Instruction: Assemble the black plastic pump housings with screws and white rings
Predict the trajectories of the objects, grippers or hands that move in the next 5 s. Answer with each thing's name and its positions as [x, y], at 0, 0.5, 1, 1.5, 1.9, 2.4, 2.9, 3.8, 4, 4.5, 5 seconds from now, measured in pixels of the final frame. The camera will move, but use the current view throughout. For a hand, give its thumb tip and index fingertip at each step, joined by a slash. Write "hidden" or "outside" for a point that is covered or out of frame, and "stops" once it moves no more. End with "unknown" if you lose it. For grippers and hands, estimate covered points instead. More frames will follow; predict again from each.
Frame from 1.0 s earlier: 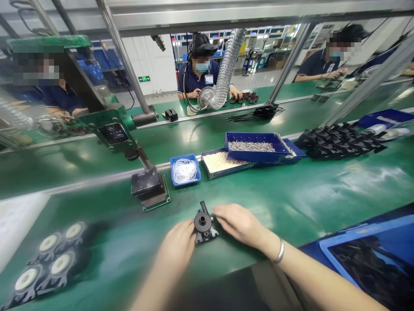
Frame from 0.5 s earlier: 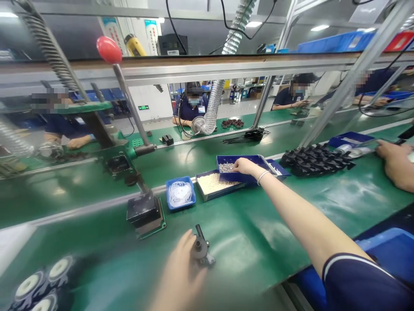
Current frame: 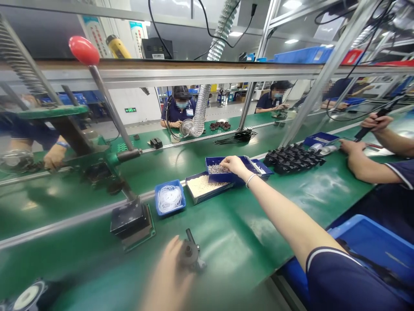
pinch of small silver screws: [221, 167] [184, 230] [181, 214] [199, 222] [205, 228] [198, 246] [188, 264] [193, 268] [193, 268] [191, 269] hidden
left hand: [183, 269]/[182, 242] [185, 234]/[186, 226] [179, 237]/[178, 233] [183, 237]/[186, 240] [180, 243]/[185, 242] [187, 274]/[186, 244] [195, 284]/[185, 244] [192, 282]/[186, 247] [192, 282]/[187, 247] [190, 280]/[187, 247] [190, 278]/[189, 248]
right hand: [219, 163]/[221, 164] [186, 230]/[186, 234] [182, 217]/[181, 217] [203, 219]/[202, 216] [204, 221]/[206, 225] [199, 246]/[202, 246] [192, 270]/[190, 273] [204, 279]/[191, 272] [203, 279]/[192, 273] [204, 278]/[192, 273] [189, 262]/[185, 239]

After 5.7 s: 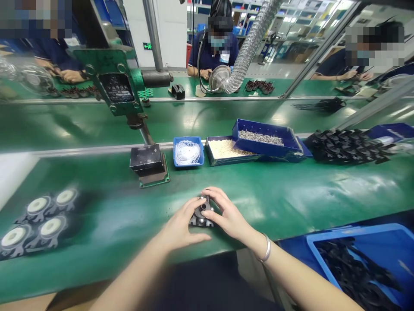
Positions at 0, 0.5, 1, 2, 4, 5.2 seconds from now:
black pump housing assembly: [202, 213] [203, 211] [203, 212] [359, 179] [406, 172] [406, 172]
right hand: [205, 212]/[202, 194] [202, 219]/[200, 190] [217, 214]/[217, 192] [343, 189]/[345, 176] unknown

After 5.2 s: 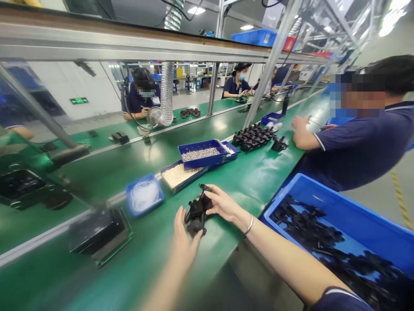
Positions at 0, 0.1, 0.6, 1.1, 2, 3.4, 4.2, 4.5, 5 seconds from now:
bunch of black pump covers: [198, 213] [195, 211] [189, 206] [198, 207] [194, 202] stops
small white shaft pin: hidden hidden hidden hidden hidden [177, 224] [164, 242] [152, 264] [159, 258]
small cream washer: hidden hidden hidden hidden hidden hidden [147, 262] [148, 264] [156, 258]
left hand: [197, 228]/[182, 208] [192, 225]/[179, 208] [193, 221]/[177, 202] [196, 215]/[189, 194] [183, 172]/[179, 172] [158, 237]/[157, 239] [149, 260]/[149, 266] [149, 259]/[151, 273] [157, 253]/[156, 266]
right hand: [206, 193]/[205, 188] [203, 192]/[203, 188] [197, 204]/[194, 188] [235, 147]/[236, 146] [229, 136]/[230, 141] [180, 222]/[176, 222] [163, 245]/[161, 243] [155, 264]/[161, 270] [163, 261]/[167, 270]

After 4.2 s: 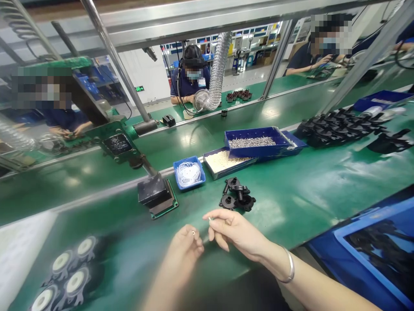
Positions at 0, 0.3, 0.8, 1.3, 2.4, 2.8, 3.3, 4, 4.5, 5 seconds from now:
black pump cover with spout: [227, 200] [227, 200] [227, 200] [227, 200] [207, 233] [190, 224] [192, 230] [188, 227] [186, 243] [184, 246]
small white shaft pin: [210, 220] [199, 235] [205, 233] [227, 227] [238, 208] [219, 222] [201, 232] [192, 232] hidden hidden
small cream washer: [194, 232] [195, 233] [202, 231] [225, 227] [237, 207] [217, 222] [199, 231] hidden hidden hidden
left hand: [196, 230]/[195, 235] [196, 229]/[196, 241] [203, 228]/[200, 238] [226, 222]/[223, 218] [215, 247]/[216, 223] [181, 213]/[192, 208] [182, 219]/[196, 212] [185, 229]/[190, 215] [189, 257]/[191, 245] [96, 289]/[81, 265]
right hand: [210, 223]/[207, 220] [203, 235]/[206, 242] [208, 236]/[211, 245] [233, 227]/[233, 234] [241, 210]/[240, 218] [222, 224]/[221, 231] [207, 235]/[208, 243] [197, 235]/[199, 244] [186, 234]/[178, 231] [178, 250]/[179, 247]

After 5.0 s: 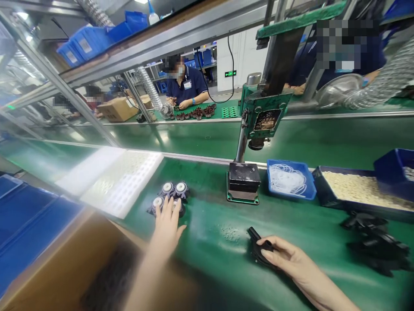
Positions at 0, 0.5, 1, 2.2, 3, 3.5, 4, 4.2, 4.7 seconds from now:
black pump cover with spout: [263, 250] [266, 257] [291, 236] [286, 217] [274, 232] [275, 239] [274, 234] [272, 236] [250, 171]
pump base with white rotor: [175, 206] [209, 219] [255, 236] [273, 240] [268, 241] [269, 244] [268, 242] [266, 242] [250, 181]
press lever with red knob: [323, 52] [323, 52] [323, 52] [323, 52] [323, 52] [323, 52] [323, 52] [323, 52] [339, 15]
left hand: [182, 220]/[181, 199] [224, 246]/[228, 216] [265, 259]/[256, 216] [282, 260]/[263, 213] [283, 263]/[276, 230] [282, 263]/[275, 229] [285, 266]/[274, 227] [286, 267]/[275, 228] [261, 185]/[248, 165]
right hand: [264, 251]/[259, 246] [266, 256]/[264, 251] [294, 232]/[290, 231] [285, 215]/[285, 216] [270, 234]/[283, 235] [270, 233]/[284, 236] [270, 231]/[282, 235] [272, 233]/[283, 234] outside

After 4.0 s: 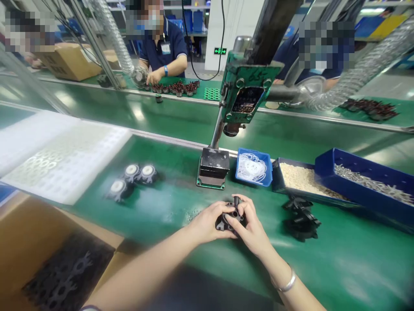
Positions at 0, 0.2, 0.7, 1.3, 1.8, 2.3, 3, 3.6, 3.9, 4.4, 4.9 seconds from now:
black pump cover with spout: [233, 216] [231, 217] [221, 156] [223, 150] [224, 149] [254, 227] [260, 224] [262, 224] [265, 227] [259, 229] [257, 228]
pump base with white rotor: [226, 223] [225, 222] [219, 167] [221, 159] [222, 159] [250, 235] hidden hidden hidden [257, 238] [257, 241]
press lever with red knob: [310, 48] [310, 48] outside [353, 122] [394, 103] outside stops
pinch of small silver screws: hidden hidden hidden hidden hidden hidden hidden hidden [376, 177] [397, 170] [282, 234]
left hand: [237, 241]/[235, 209] [238, 242]/[235, 210] [230, 171]/[221, 151] [233, 164]/[224, 145] [231, 168]/[222, 143] [253, 249]/[258, 227] [248, 234]/[265, 227] [256, 235]/[265, 223] [262, 239]/[267, 227] [253, 239]/[261, 224] [251, 241]/[261, 224]

